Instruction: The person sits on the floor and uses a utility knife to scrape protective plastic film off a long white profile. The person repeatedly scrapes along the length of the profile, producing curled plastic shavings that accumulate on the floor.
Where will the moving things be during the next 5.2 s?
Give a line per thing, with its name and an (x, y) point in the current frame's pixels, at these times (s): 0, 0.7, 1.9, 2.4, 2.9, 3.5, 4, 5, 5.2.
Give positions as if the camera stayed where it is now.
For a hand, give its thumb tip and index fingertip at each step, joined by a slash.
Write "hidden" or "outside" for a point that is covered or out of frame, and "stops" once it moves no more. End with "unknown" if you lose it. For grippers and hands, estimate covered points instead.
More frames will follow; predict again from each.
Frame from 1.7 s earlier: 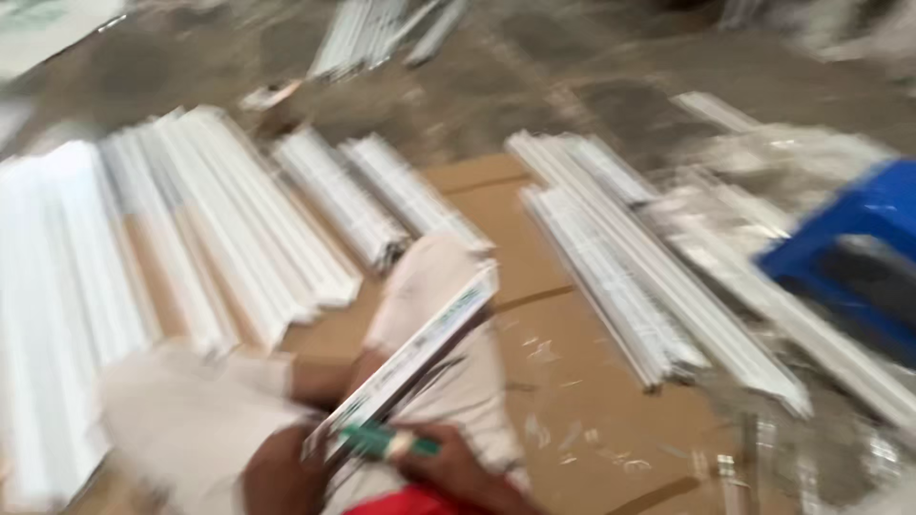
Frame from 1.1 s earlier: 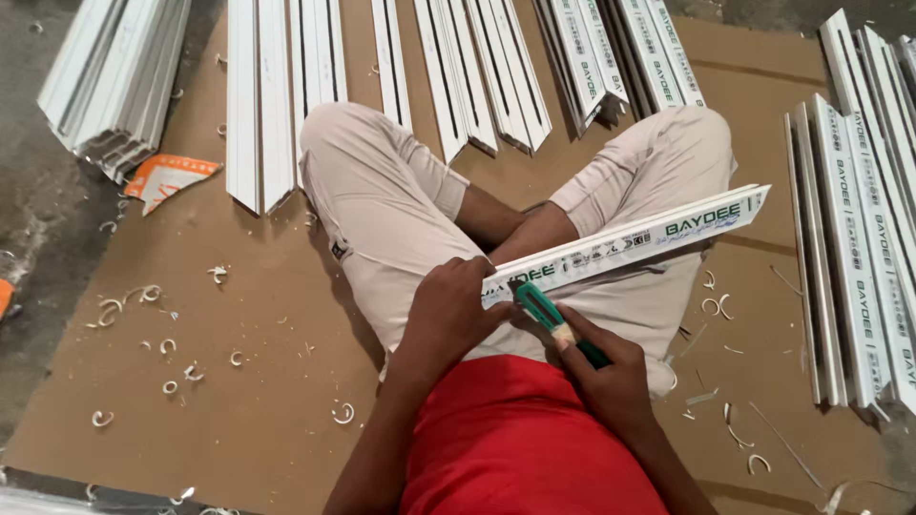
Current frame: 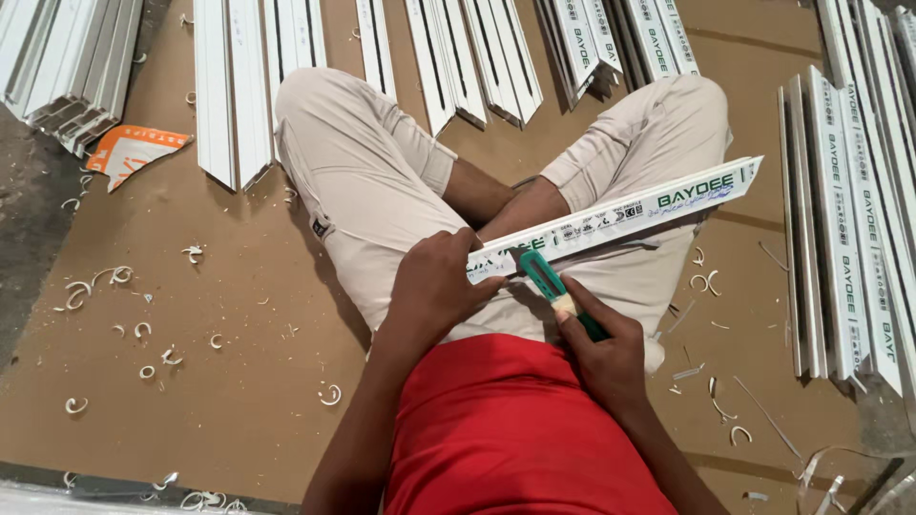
white BAYDEE profile with mitred ends: (581, 232) (583, 230) (597, 231) (602, 237) (596, 232) (594, 232) (588, 233) (593, 241) (592, 242)
green utility knife: (558, 296) (558, 294) (579, 291) (584, 296) (580, 292) (556, 302) (557, 301) (551, 305) (547, 309)
left hand: (501, 282)/(473, 253) (502, 282)/(475, 253) (511, 241)/(506, 235) (516, 252)/(518, 243) (503, 243)/(502, 235) (499, 284)/(492, 222) (497, 286)/(487, 225) (516, 286)/(507, 235) (518, 288)/(505, 236)
right hand: (560, 315)/(566, 277) (561, 315)/(566, 278) (579, 312)/(586, 273) (581, 315)/(591, 275) (579, 312)/(587, 274) (559, 321)/(561, 282) (558, 318)/(563, 279) (555, 347)/(559, 288) (549, 352)/(554, 292)

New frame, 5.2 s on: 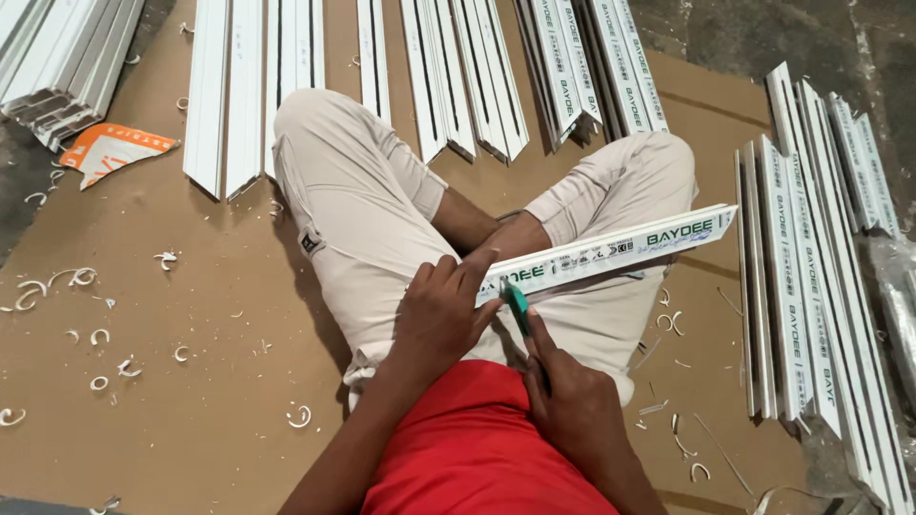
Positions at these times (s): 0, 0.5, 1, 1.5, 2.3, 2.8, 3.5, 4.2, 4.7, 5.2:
green utility knife: (527, 326) (528, 325) (511, 336) (496, 341) (511, 361) (551, 331) (537, 328) (537, 323) (540, 327) (548, 330)
right hand: (527, 368)/(535, 310) (527, 368)/(535, 313) (506, 368)/(527, 292) (490, 358)/(524, 294) (510, 380)/(533, 307) (554, 351)/(557, 314) (545, 355)/(543, 312) (546, 353)/(542, 309) (549, 360)/(544, 315) (553, 346)/(554, 313)

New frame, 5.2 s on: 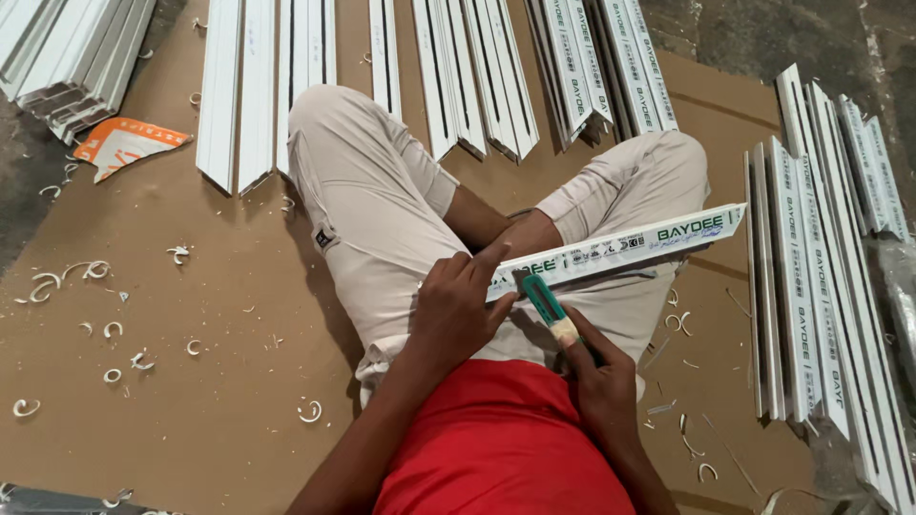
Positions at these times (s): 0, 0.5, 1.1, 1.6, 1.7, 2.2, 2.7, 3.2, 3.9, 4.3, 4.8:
white BAYDEE profile with mitred ends: (580, 259) (581, 256) (576, 257) (586, 256) (587, 258) (587, 254) (585, 252) (579, 253) (575, 255) (576, 247) (569, 238)
green utility knife: (560, 323) (556, 319) (560, 316) (556, 312) (557, 314) (559, 312) (544, 315) (542, 317) (554, 322) (552, 319) (543, 314)
left hand: (513, 297)/(504, 244) (513, 295)/(503, 244) (511, 281)/(497, 247) (510, 257)/(500, 257) (510, 256)/(501, 253) (485, 250)/(494, 240) (479, 251)/(487, 225) (484, 260)/(486, 227) (479, 300)/(478, 257) (483, 284)/(473, 248) (471, 274)/(463, 237)
right hand: (565, 339)/(566, 306) (562, 336)/(561, 302) (566, 331)/(563, 299) (563, 328)/(557, 298) (565, 331)/(558, 299) (565, 328)/(559, 298) (549, 326)/(543, 298) (545, 330)/(550, 297) (555, 340)/(562, 306) (555, 336)/(562, 311) (546, 327)/(550, 308)

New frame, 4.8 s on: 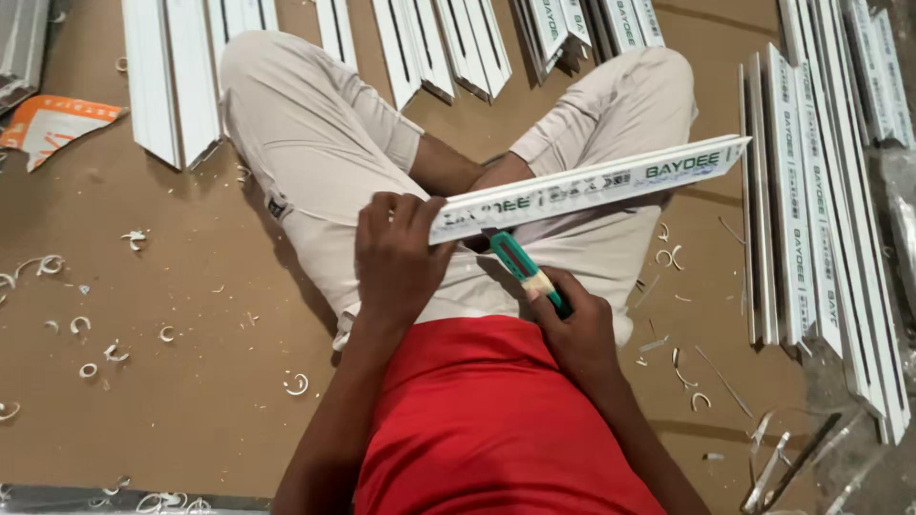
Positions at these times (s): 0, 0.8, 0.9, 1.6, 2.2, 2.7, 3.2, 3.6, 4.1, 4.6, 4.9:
white BAYDEE profile with mitred ends: (554, 195) (505, 214) (495, 212) (502, 215) (502, 215) (499, 218) (498, 219) (500, 219) (499, 220) (506, 213) (500, 213)
green utility knife: (531, 278) (566, 268) (561, 267) (546, 266) (544, 264) (576, 262) (569, 267) (562, 266) (560, 266) (581, 264) (573, 264)
left hand: (451, 240)/(438, 200) (474, 258)/(452, 201) (487, 241)/(465, 200) (488, 237)/(478, 200) (489, 241)/(477, 197) (490, 241)/(478, 198) (488, 242)/(472, 204) (488, 244)/(475, 201) (487, 246)/(475, 202) (531, 226)/(517, 195) (538, 227)/(516, 199)
right hand: (534, 291)/(539, 271) (564, 279)/(565, 246) (561, 280)/(570, 241) (547, 280)/(555, 234) (543, 281)/(555, 230) (569, 274)/(588, 231) (568, 283)/(580, 238) (561, 280)/(572, 235) (559, 278)/(566, 237) (581, 277)/(591, 236) (571, 277)/(584, 236)

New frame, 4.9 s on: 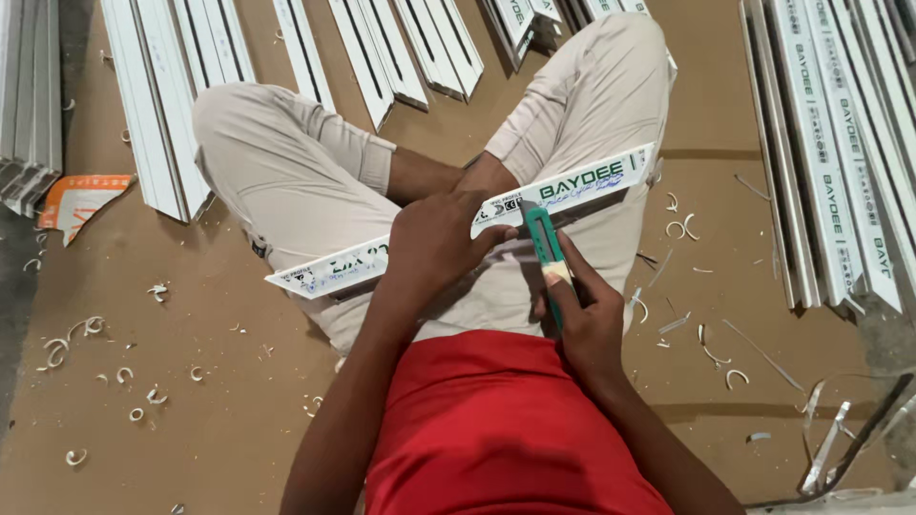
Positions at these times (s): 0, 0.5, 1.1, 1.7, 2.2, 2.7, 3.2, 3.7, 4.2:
green utility knife: (551, 263) (546, 262) (545, 263) (543, 260) (539, 260) (519, 266) (517, 273) (539, 274) (537, 274)
right hand: (550, 277)/(559, 231) (545, 275)/(553, 231) (545, 277)/(555, 231) (543, 277)/(557, 227) (538, 281)/(553, 229) (515, 297)/(537, 236) (512, 305)/(533, 244) (540, 296)/(551, 240) (540, 294)/(544, 238)

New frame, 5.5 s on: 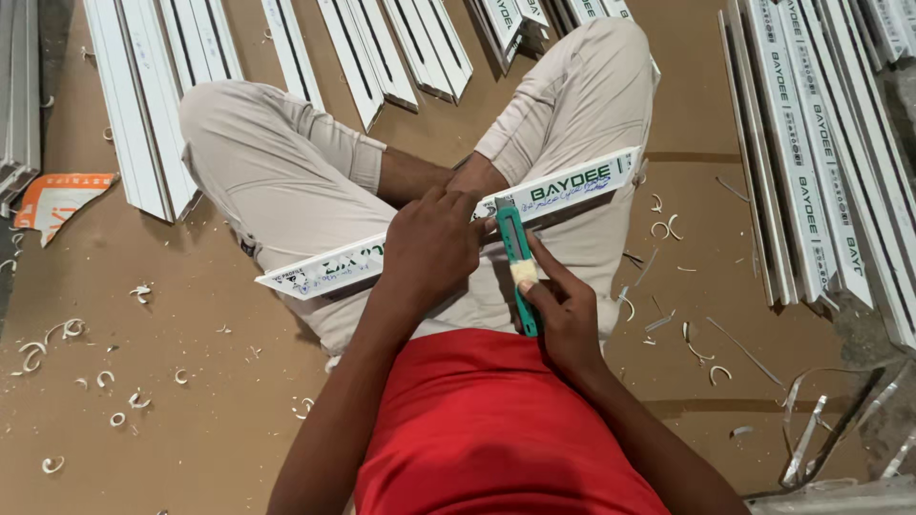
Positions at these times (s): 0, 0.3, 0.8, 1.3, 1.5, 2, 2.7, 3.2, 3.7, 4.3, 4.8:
green utility knife: (520, 267) (530, 270) (520, 267) (545, 268) (547, 267) (546, 262) (545, 265) (547, 265) (550, 264) (531, 273) (521, 275)
left hand: (487, 222)/(475, 204) (486, 222)/(474, 203) (485, 224)/(475, 205) (493, 205)/(492, 199) (502, 200)/(503, 197) (504, 211)/(508, 205) (506, 217)/(501, 211) (509, 223)/(499, 222) (494, 192)/(491, 179) (492, 243)/(461, 205) (492, 242)/(463, 209)
right hand: (526, 286)/(526, 234) (535, 291)/(538, 238) (524, 282)/(529, 230) (549, 287)/(556, 233) (548, 287)/(558, 235) (549, 279)/(555, 228) (548, 284)/(556, 231) (551, 283)/(559, 232) (553, 282)/(561, 231) (531, 293)/(540, 238) (523, 294)/(531, 237)

